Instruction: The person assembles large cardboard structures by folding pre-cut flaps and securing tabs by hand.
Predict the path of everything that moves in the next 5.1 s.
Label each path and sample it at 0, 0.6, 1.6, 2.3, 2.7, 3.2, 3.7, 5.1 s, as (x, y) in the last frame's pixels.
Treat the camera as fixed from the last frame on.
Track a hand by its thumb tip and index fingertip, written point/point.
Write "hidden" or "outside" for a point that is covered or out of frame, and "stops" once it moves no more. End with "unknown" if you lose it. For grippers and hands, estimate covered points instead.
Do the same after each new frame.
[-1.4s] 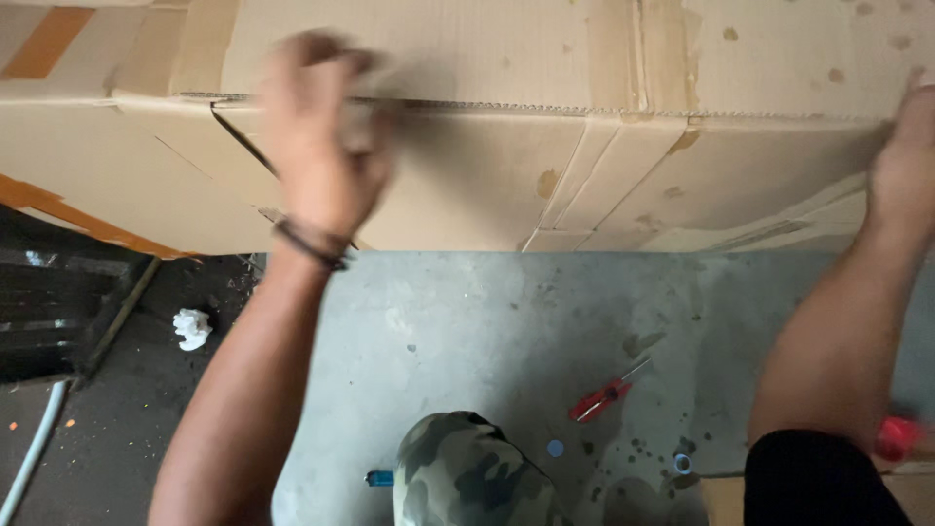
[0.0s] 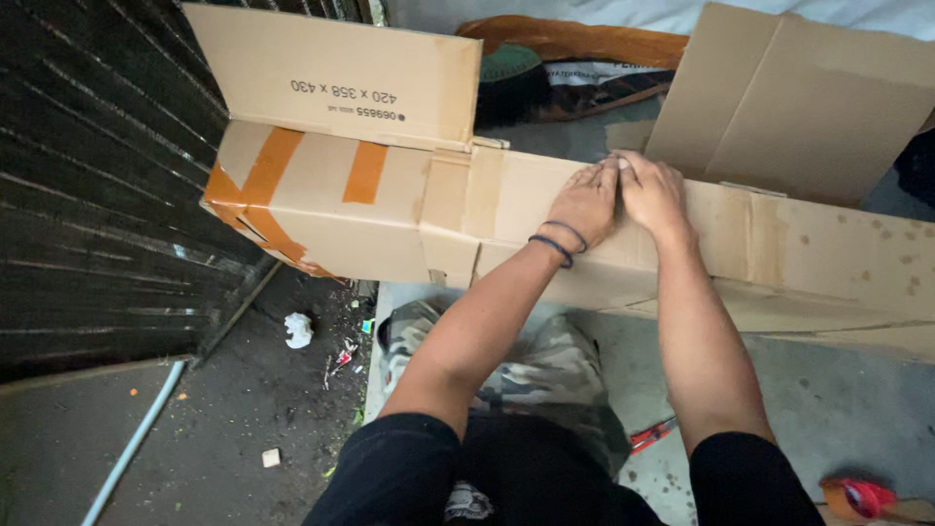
long cardboard box: (657, 248) (597, 197) (591, 217) (608, 223) (610, 224) (610, 214) (609, 216) (611, 228)
left hand: (613, 190)/(619, 150) (180, 136)/(174, 143) (258, 158)/(230, 144) (451, 208)/(423, 161) (430, 165)/(423, 170) (443, 189)/(424, 160) (427, 267)/(459, 165) (424, 266)/(441, 170)
right hand: (627, 161)/(623, 149) (484, 158)/(493, 108) (485, 203)/(493, 155) (486, 212)/(493, 164) (480, 211)/(488, 163) (468, 230)/(486, 138) (470, 205)/(487, 142) (471, 198)/(476, 156)

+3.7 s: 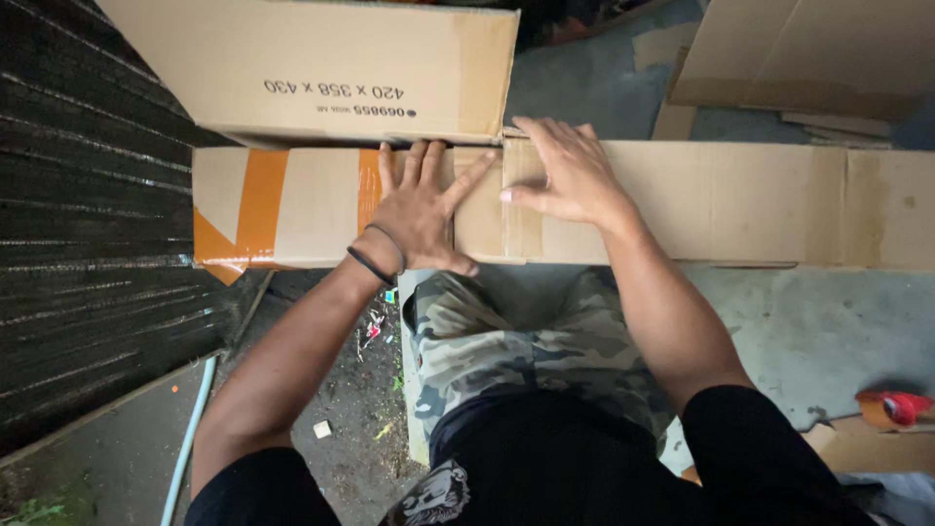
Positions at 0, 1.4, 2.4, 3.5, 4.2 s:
long cardboard box: (687, 205) (688, 217) (690, 222) (747, 281) (795, 288)
left hand: (468, 279)/(492, 152) (464, 276)/(469, 160) (224, 194)/(191, 200) (200, 267)/(172, 262) (214, 275)/(180, 283)
right hand: (508, 198)/(521, 114) (510, 192)/(511, 137) (520, 187)/(528, 138) (679, 314)/(727, 276) (777, 326)/(834, 304)

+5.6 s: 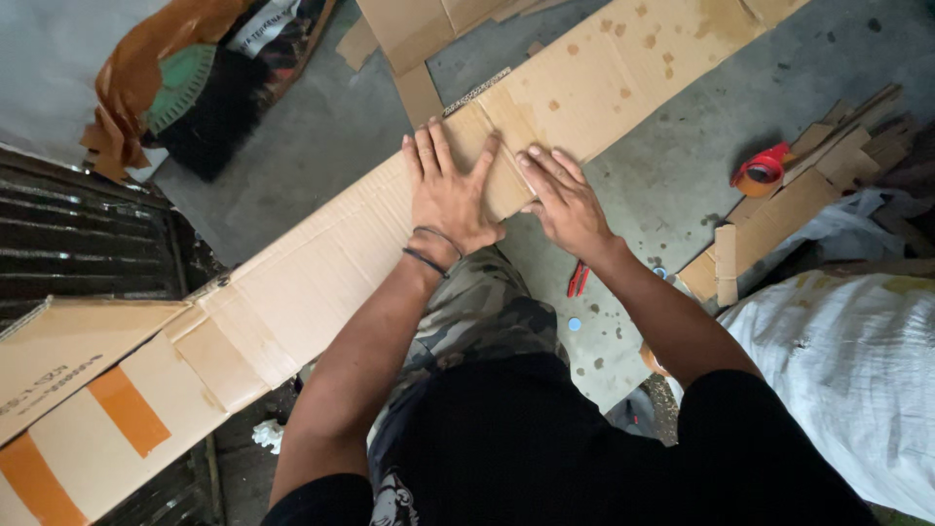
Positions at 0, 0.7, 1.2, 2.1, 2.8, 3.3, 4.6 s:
long cardboard box: (475, 164) (481, 154) (471, 143) (477, 110) (492, 138) (493, 114) (486, 119)
wide cardboard strip: (763, 234) (763, 234) (763, 234) (763, 234) (763, 234) (763, 234) (800, 190)
left hand: (499, 235)/(493, 135) (496, 232)/(473, 146) (483, 215)/(477, 96) (471, 175)/(444, 55) (499, 184)/(470, 66) (470, 186)/(433, 63) (485, 161)/(434, 65)
right hand: (526, 206)/(522, 159) (459, 109)/(451, 106) (493, 110)/(486, 67) (532, 252)/(540, 227) (592, 306)/(588, 301) (714, 270)/(756, 272) (726, 265)/(766, 226)

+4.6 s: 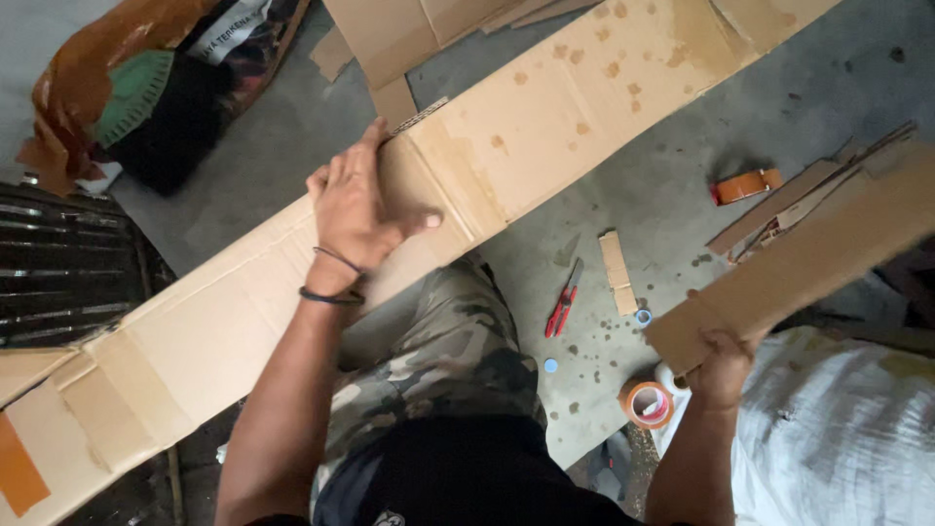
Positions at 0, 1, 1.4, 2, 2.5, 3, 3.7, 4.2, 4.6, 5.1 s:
long cardboard box: (431, 190) (419, 210) (419, 210) (419, 210) (419, 210) (419, 210) (419, 210) (428, 194) (421, 172) (415, 181)
wide cardboard strip: (796, 263) (499, 269) (502, 272) (497, 266) (497, 266) (490, 262) (490, 278) (511, 278) (494, 265) (491, 256)
red utility knife: (562, 302) (562, 302) (562, 302) (562, 302) (562, 302) (562, 302) (562, 302) (562, 302) (575, 302) (599, 290)
left hand: (436, 228)/(376, 121) (383, 182)/(372, 147) (390, 185)/(398, 150) (457, 183)/(430, 132) (468, 177)/(455, 116) (474, 179)/(463, 116) (487, 260)/(476, 136) (497, 217)/(469, 114) (445, 140)/(420, 81) (406, 248)/(405, 100)
right hand: (708, 340)/(756, 298) (537, 396)/(546, 348) (535, 395)/(545, 347) (526, 390)/(538, 336) (524, 401)/(532, 338) (517, 384)/(525, 327) (447, 311)/(496, 228) (631, 295)/(636, 285) (549, 271)/(546, 267) (572, 288)/(568, 288)

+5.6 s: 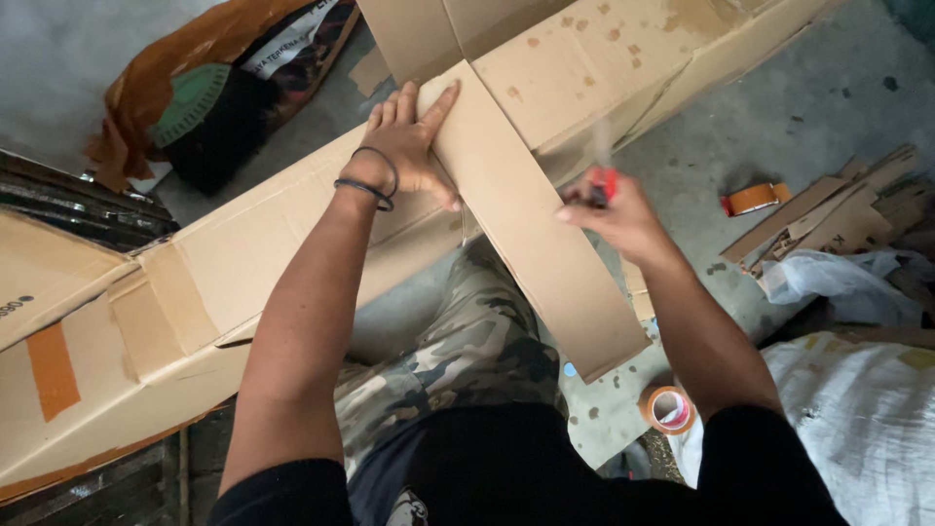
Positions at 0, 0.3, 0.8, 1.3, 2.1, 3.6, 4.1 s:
wide cardboard strip: (529, 234) (512, 196) (516, 197) (531, 224) (533, 243) (641, 242) (641, 242)
red utility knife: (602, 178) (560, 181) (578, 192) (518, 187) (538, 145) (593, 126) (654, 225)
left hand: (447, 217)/(454, 83) (471, 184)/(458, 86) (464, 164)/(460, 87) (477, 187)/(476, 111) stops
right hand: (566, 210)/(588, 201) (524, 211)/(546, 197) (545, 207)/(562, 192) (520, 193)/(518, 182) (517, 182)/(519, 180) (552, 166)/(563, 163) (671, 228)/(676, 226)

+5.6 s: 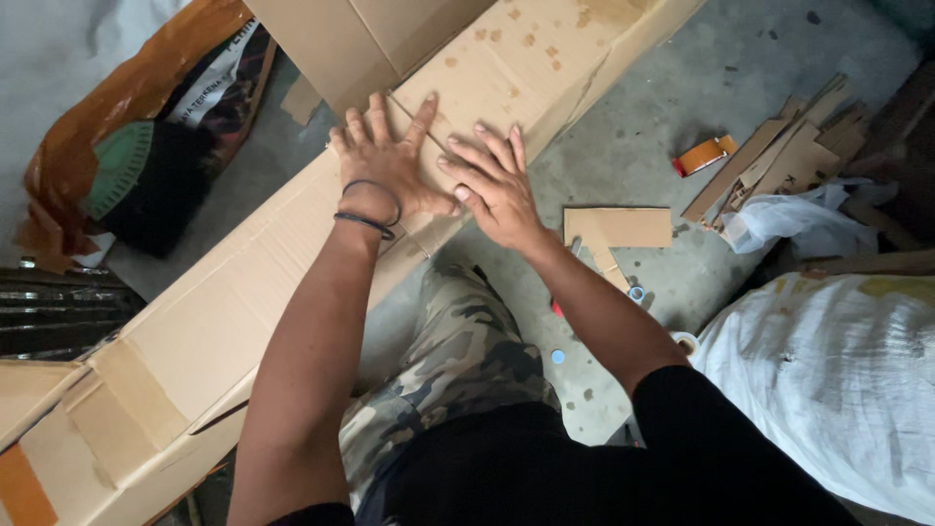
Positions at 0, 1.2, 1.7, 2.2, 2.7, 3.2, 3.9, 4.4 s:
long cardboard box: (409, 175) (388, 149) (390, 147) (394, 150) (395, 143) (386, 148) (383, 145) (395, 140)
short cardboard patch: (416, 164) (378, 117) stops
left hand: (453, 216)/(432, 93) (610, 31)/outside (620, 41)/outside (624, 46)/outside (648, 38)/outside outside (631, 20)/outside (637, 17)/outside
right hand: (464, 184)/(449, 164) outside outside outside outside outside (639, 63)/(653, 20) (618, 236)/(617, 203)

